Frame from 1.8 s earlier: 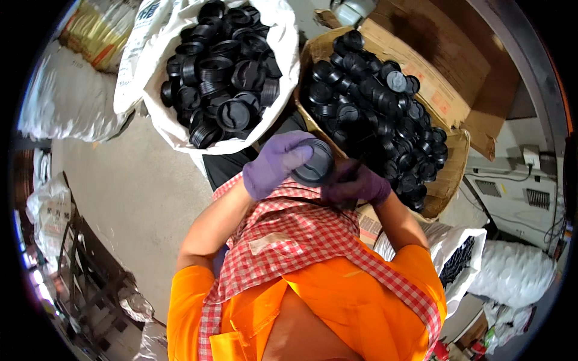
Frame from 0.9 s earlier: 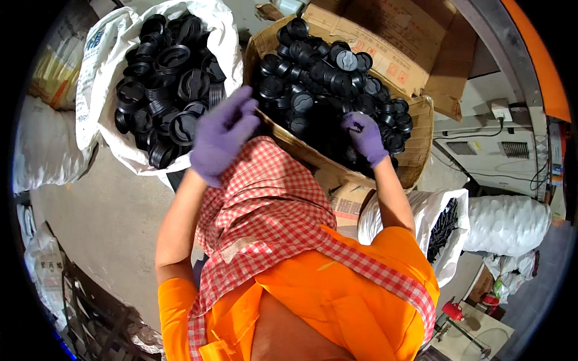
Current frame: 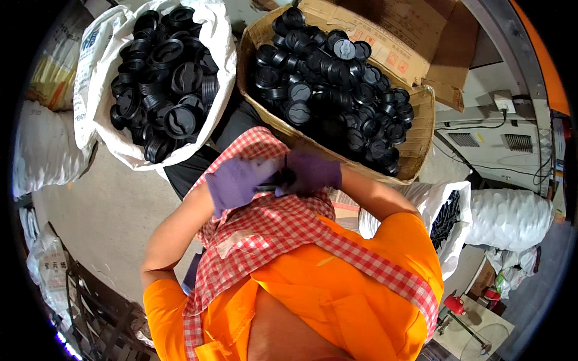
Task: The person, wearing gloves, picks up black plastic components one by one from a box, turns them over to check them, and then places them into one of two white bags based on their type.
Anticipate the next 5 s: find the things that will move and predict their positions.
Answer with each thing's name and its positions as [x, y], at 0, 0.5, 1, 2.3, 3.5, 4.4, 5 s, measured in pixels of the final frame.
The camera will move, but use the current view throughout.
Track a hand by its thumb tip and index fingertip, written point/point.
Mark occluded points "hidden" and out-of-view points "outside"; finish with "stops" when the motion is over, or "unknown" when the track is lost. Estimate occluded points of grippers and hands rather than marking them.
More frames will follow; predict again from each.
black plastic cap: [274, 178] [276, 157] hidden hidden hidden hidden hidden
black plastic cap: hidden hidden hidden hidden hidden [251, 155] [136, 72]
bunch of black plastic sprues: hidden hidden hidden [323, 111] hidden [339, 127] hidden
left hand: [258, 177]/[277, 157] [268, 158]/[274, 132] [252, 117]/[247, 86] [276, 154]/[283, 122] [151, 93]/[137, 72] [249, 156]/[271, 131] [145, 83]/[141, 61]
right hand: [283, 185]/[288, 178] [288, 130]/[291, 120] [323, 111]/[322, 96] [300, 111]/[294, 115] [325, 124]/[332, 113] [313, 148]/[311, 160] [308, 86]/[308, 76]

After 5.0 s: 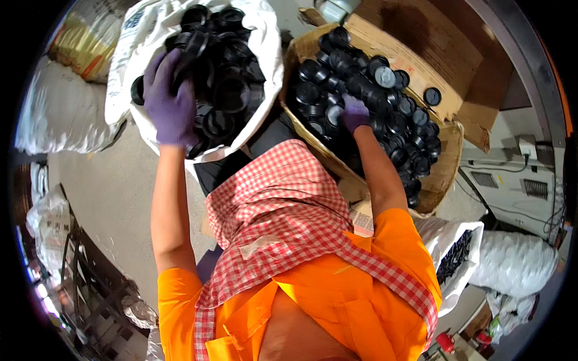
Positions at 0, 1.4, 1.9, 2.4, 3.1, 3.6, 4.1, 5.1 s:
black plastic cap: hidden [292, 165] [179, 66] hidden hidden hidden hidden hidden
black plastic cap: hidden hidden hidden hidden [302, 163] [273, 158] [287, 147] hidden
bunch of black plastic sprues: hidden [335, 130] hidden hidden [331, 158] [341, 173] [300, 127] hidden
left hand: [191, 78]/[190, 55] [293, 166]/[300, 139] [179, 72]/[168, 48] [293, 135]/[293, 115] [305, 164]/[312, 151] [284, 173]/[288, 164] [296, 160]/[304, 137] [202, 84]/[189, 55]
right hand: [345, 107]/[346, 98] [299, 143]/[293, 137] [392, 171]/[389, 158] [404, 162]/[401, 157] [316, 178]/[320, 166] [329, 193]/[328, 192] [300, 123]/[297, 115] [370, 103]/[371, 98]

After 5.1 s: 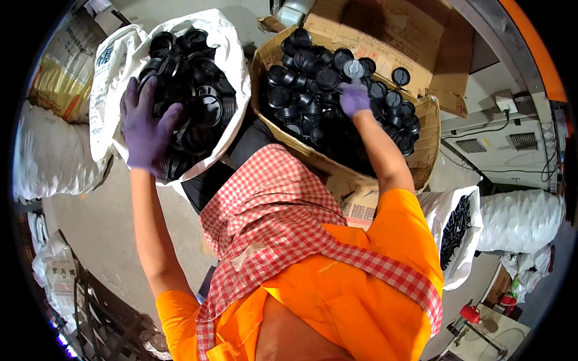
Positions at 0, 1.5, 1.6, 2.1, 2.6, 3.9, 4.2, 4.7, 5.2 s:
black plastic cap: hidden [286, 163] [291, 157] [160, 71] hidden hidden hidden hidden hidden
black plastic cap: hidden hidden hidden hidden [275, 125] [274, 183] [275, 181] [304, 184] [139, 81]
bunch of black plastic sprues: hidden [315, 129] [312, 131] hidden hidden [307, 172] [324, 136] [363, 114] hidden
left hand: [173, 107]/[156, 82] [290, 165]/[296, 140] [291, 160]/[294, 134] [168, 71]/[147, 50] [279, 127]/[276, 108] [261, 196]/[272, 176] [276, 175]/[300, 152] [306, 183]/[328, 163] [146, 78]/[138, 74]
right hand: [340, 95]/[340, 89] [299, 133]/[294, 130] [297, 125]/[297, 115] [334, 118]/[339, 115] [310, 143]/[307, 135] [305, 199]/[300, 192] [299, 153]/[298, 146] [363, 108]/[364, 101] [462, 209]/[472, 214]

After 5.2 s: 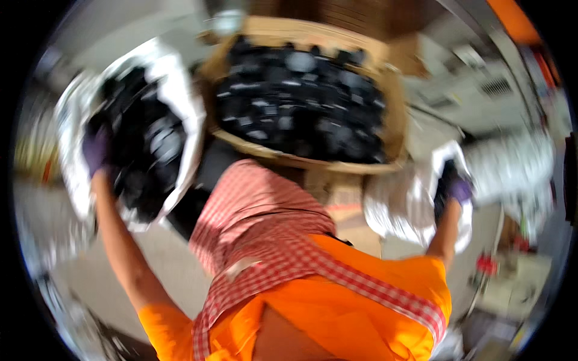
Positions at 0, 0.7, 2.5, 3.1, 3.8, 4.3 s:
large white woven sack: [138, 134] [144, 138] [127, 131] stops
left hand: [105, 124]/[97, 121] [88, 175]/[79, 183] [192, 172]/[180, 151] [250, 148]/[249, 137] [239, 175]/[237, 151] [161, 132]/[137, 105]
right hand: [447, 174]/[458, 176] [194, 78]/[207, 70] [281, 85]/[298, 80] [279, 162]/[277, 147] [272, 147]/[269, 156] [308, 111]/[306, 105]

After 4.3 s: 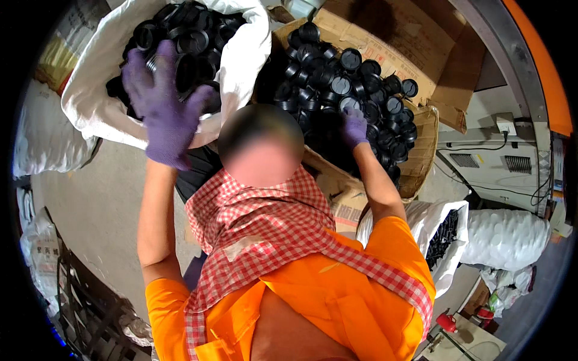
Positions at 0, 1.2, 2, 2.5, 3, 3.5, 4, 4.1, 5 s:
black plastic cap: hidden hidden hidden hidden hidden hidden [363, 113] [316, 145] [290, 160]
left hand: [209, 84]/[197, 46] [287, 157]/[289, 135] [289, 147]/[292, 127] [274, 160]/[276, 152] [285, 172]/[291, 137] [241, 114]/[226, 65] [305, 138]/[303, 122] [316, 144]/[316, 131] [282, 164]/[297, 139]
right hand: [345, 117]/[345, 111] [298, 132]/[296, 125] [362, 131]/[361, 122] [296, 181]/[294, 174] [296, 141]/[293, 129] [335, 142]/[339, 137] [360, 130]/[361, 125] [346, 136]/[344, 128] [311, 130]/[307, 124]

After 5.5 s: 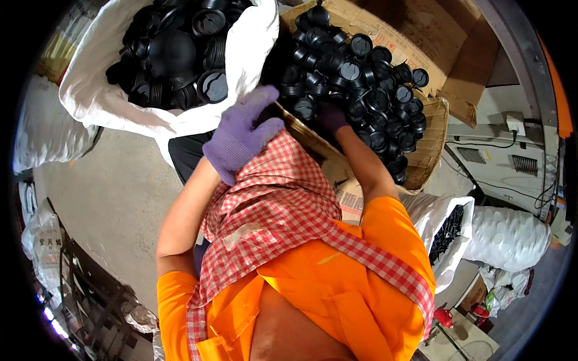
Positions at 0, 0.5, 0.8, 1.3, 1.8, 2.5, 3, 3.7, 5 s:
black plastic cap: hidden [276, 155] [296, 149] hidden hidden hidden hidden hidden hidden
black plastic cap: hidden hidden hidden hidden [283, 119] [280, 174] [297, 154] [293, 138] hidden
bunch of black plastic sprues: [325, 138] [327, 155] [331, 125] [338, 134] [345, 144] [316, 158] [344, 113] [379, 111] hidden
left hand: [279, 126]/[274, 94] [276, 153]/[289, 131] [300, 153]/[314, 122] [256, 90]/[247, 49] [287, 122]/[290, 103] [268, 177]/[287, 160] [289, 152]/[301, 125] [268, 124]/[284, 105] [278, 132]/[279, 102]
right hand: [318, 115]/[318, 108] [313, 177]/[305, 165] [307, 121]/[308, 113] [381, 100]/[386, 97] [320, 141]/[324, 129] [300, 176]/[298, 176] [318, 121]/[313, 117] [373, 109]/[375, 104] [363, 112]/[365, 110]

